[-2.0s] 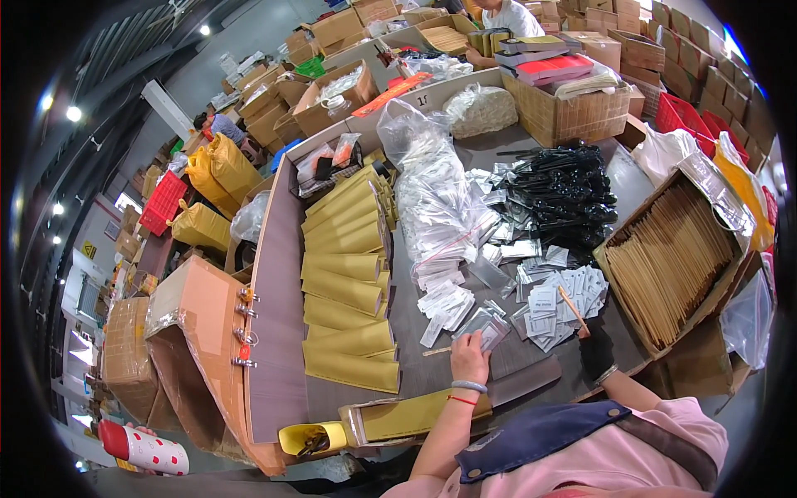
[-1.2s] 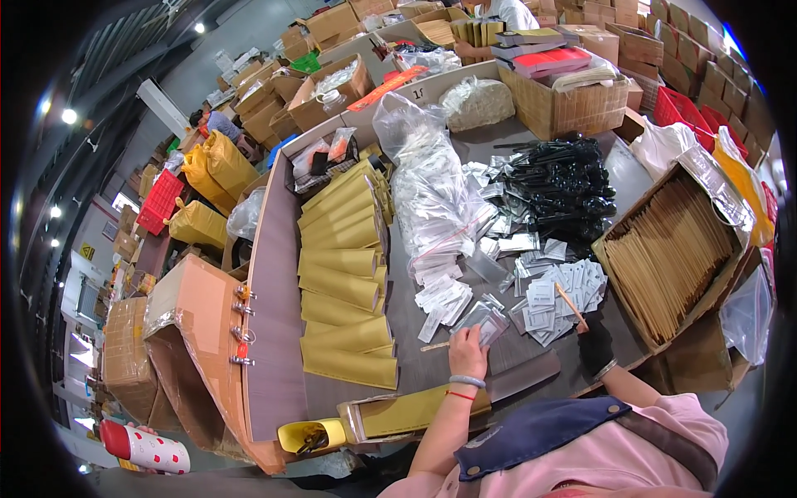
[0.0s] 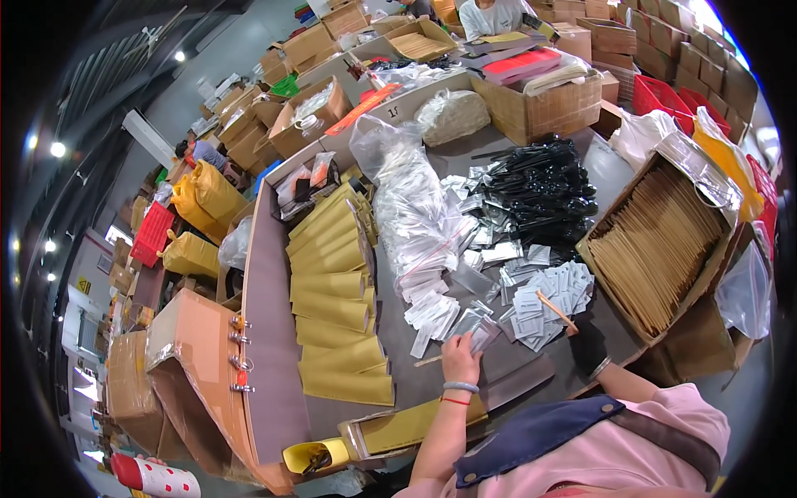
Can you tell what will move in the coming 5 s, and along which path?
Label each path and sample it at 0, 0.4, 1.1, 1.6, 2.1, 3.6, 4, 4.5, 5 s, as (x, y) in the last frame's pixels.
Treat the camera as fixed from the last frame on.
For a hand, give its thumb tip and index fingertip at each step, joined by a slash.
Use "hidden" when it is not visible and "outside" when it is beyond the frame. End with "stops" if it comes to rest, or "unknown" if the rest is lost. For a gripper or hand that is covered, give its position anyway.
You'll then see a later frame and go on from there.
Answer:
paper-wrapped chopsticks: (557, 311) (556, 311) (556, 311) (557, 316) (562, 309) (555, 314) (585, 284) (551, 192) (545, 199)
clear plastic packet with white sachet: (474, 330) (474, 329) (473, 327) (467, 322) (508, 379) (519, 381) stops
white square wipe sachet: hidden hidden hidden hidden hidden hidden hidden (529, 301) (519, 347)
left hand: (479, 355)/(471, 333) (477, 353)/(469, 332) (476, 350)/(468, 329) (471, 342)/(468, 324) (506, 390)/(500, 373) (500, 398)/(498, 388) (523, 331)/(519, 308) (533, 318)/(523, 292) (524, 362)/(509, 339)
right hand: (570, 330)/(574, 329) (569, 330)/(573, 330) (568, 330)/(573, 329) (570, 333)/(574, 333) (572, 328)/(573, 328) (567, 332)/(571, 330) (580, 310)/(578, 310) (580, 215)/(578, 193) (573, 210)/(575, 194)

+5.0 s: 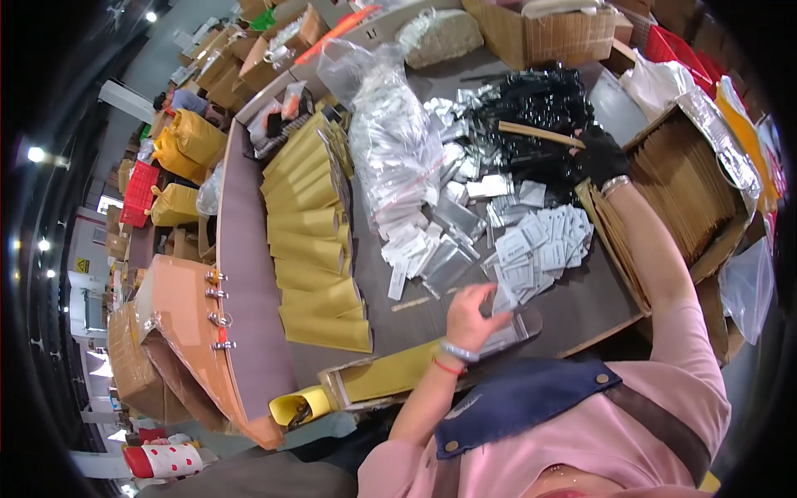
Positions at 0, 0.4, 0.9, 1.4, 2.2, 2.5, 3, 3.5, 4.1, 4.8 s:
metal scoop tray: (513, 331) (513, 331) (513, 331) (513, 331) (507, 332) (501, 317) (515, 325) (483, 342) (506, 336) (506, 336)
yellow-brown paper sleeve: (398, 372) (398, 372) (398, 372) (400, 374) (423, 367) (378, 343) (324, 319) stops
yellow-brown paper sleeve: hidden hidden hidden hidden hidden (426, 371) (426, 371) (397, 371) stops
paper-wrapped chopsticks: (542, 133) (570, 148) (538, 280) (502, 338) hidden hidden hidden hidden hidden hidden
clear plastic packet with white sachet: hidden hidden hidden hidden hidden hidden hidden hidden (446, 267) (498, 338)
white square wipe sachet: (503, 299) (486, 345) (480, 342) hidden hidden hidden hidden hidden hidden hidden
wrapped black plastic spoon: hidden (563, 166) (514, 315) (495, 328) hidden hidden hidden hidden hidden hidden
left hand: (508, 315)/(493, 289) (485, 360)/(481, 338) (484, 372)/(483, 352) (462, 373)/(448, 341) (482, 352)/(493, 329) (445, 333)/(447, 331) (464, 350)/(422, 331) (453, 337)/(422, 316) (445, 281)/(435, 278) (506, 290)/(497, 265)
right hand: (574, 150)/(577, 132) (598, 182)/(601, 168) (560, 308)/(557, 291) (545, 326)/(528, 314) (511, 350)/(505, 319) (534, 339)/(527, 304) (540, 339)/(530, 306) (490, 360)/(479, 328) (662, 229)/(668, 221) (677, 215)/(683, 202)

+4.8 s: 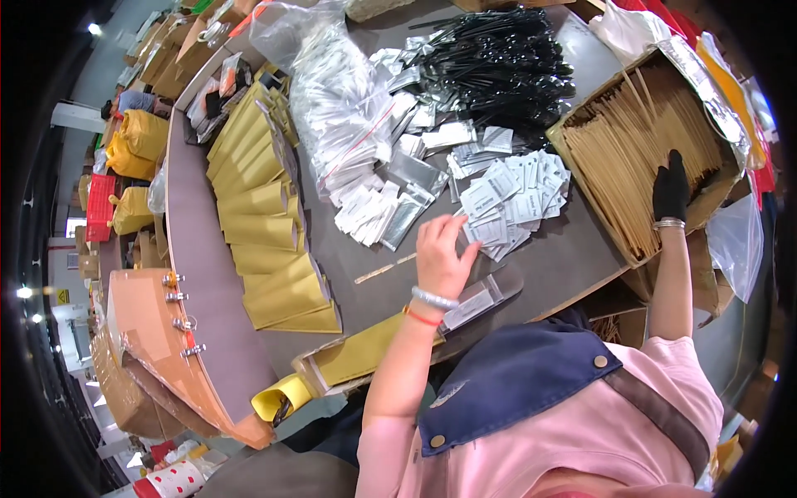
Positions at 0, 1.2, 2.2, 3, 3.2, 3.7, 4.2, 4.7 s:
metal scoop tray: (486, 295) (486, 295) (487, 289) (495, 271) (495, 280) (458, 305) (485, 291) (485, 291)
yellow-brown paper sleeve: (367, 351) (367, 351) (396, 341) (289, 317) stops
paper-wrapped chopsticks: (648, 112) (564, 71) (484, 295) hidden hidden hidden hidden hidden
white square wipe sachet: (486, 229) (457, 307) hidden hidden hidden hidden hidden hidden
left hand: (478, 247)/(465, 220) (462, 342)/(460, 316) (460, 327)/(446, 291) (380, 311)/(368, 291) (438, 316)/(392, 297) (429, 301)/(392, 279) (359, 213)/(348, 202) (410, 222)/(401, 216)
right hand: (662, 162)/(668, 149) (568, 111)/(568, 107) (505, 288)/(504, 280) (516, 289)/(510, 249) (511, 299)/(501, 262) (464, 322)/(449, 290) (613, 188)/(620, 170) (651, 176)/(659, 170)

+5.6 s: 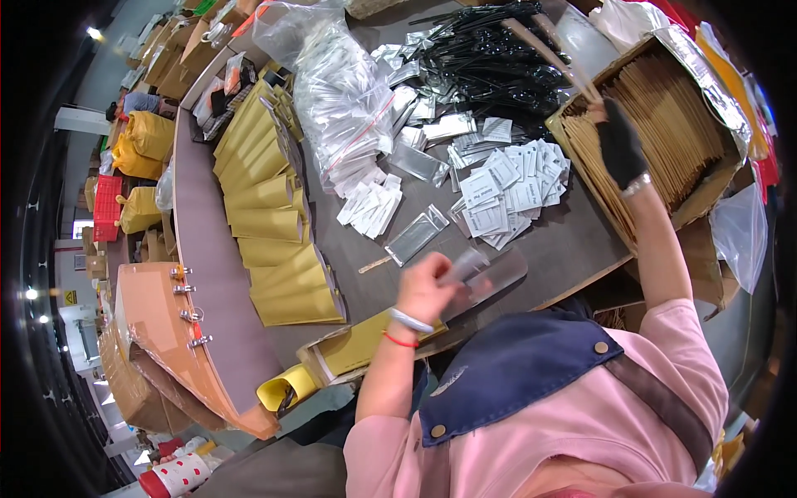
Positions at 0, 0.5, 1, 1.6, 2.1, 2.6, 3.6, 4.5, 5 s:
metal scoop tray: (491, 279) (491, 279) (491, 279) (491, 279) (489, 277) (477, 268) (475, 287) (482, 282) (482, 282)
yellow-brown paper sleeve: (370, 341) (370, 341) (370, 341) (371, 340) (397, 329) (355, 324) (291, 301) stops
paper-wrapped chopsticks: (558, 60) (502, 65) (560, 121) (486, 281) (486, 283) hidden hidden hidden hidden
clear plastic packet with white sachet: (464, 268) (486, 285) (486, 285) (486, 285) hidden hidden hidden hidden hidden
clear plastic packet: (416, 235) (416, 235) (416, 235) (416, 235) (416, 235) (416, 235) (416, 235) (416, 235) (431, 245)
white square wipe sachet: (479, 189) (485, 187) (470, 280) (463, 300) hidden hidden hidden hidden hidden
wrapped black plastic spoon: hidden hidden (504, 208) (472, 275) (475, 274) hidden hidden hidden hidden
left hand: (457, 285)/(447, 270) (486, 208)/(473, 179) (471, 299)/(460, 268) (443, 328)/(425, 298) (465, 311)/(454, 272) (415, 308)/(423, 296) (441, 304)/(396, 285) (378, 225)/(366, 224) (430, 263)/(415, 256)
right hand: (595, 115)/(594, 106) (547, 98)/(551, 91) (562, 186)/(562, 198) (533, 264)/(516, 255) (503, 278)/(500, 268) (512, 281)/(501, 242) (491, 301)/(478, 265) (652, 154)/(658, 147) (666, 145)/(670, 132)

